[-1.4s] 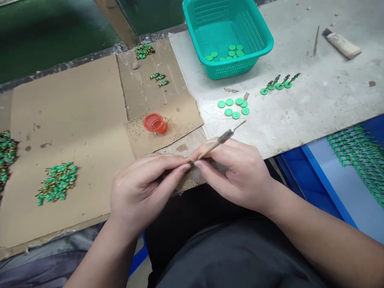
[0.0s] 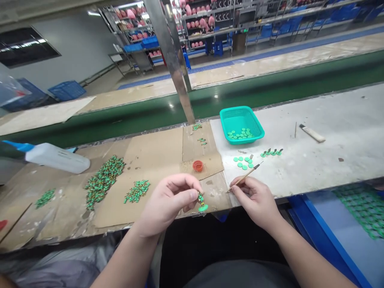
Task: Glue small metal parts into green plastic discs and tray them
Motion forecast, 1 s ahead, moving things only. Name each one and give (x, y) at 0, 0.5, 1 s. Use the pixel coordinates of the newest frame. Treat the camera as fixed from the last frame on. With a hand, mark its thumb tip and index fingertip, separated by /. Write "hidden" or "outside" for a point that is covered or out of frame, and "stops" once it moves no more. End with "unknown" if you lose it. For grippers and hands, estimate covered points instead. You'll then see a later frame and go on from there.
wooden glue stick with dark tip: (245, 176) (292, 203) (322, 207)
green disc with small upright part: (202, 204) (266, 166) hidden
left hand: (209, 191)/(199, 195) (272, 161)/(260, 166) (290, 140)/(282, 135)
right hand: (233, 186)/(233, 190) (279, 207)/(275, 210) (313, 210)/(308, 210)

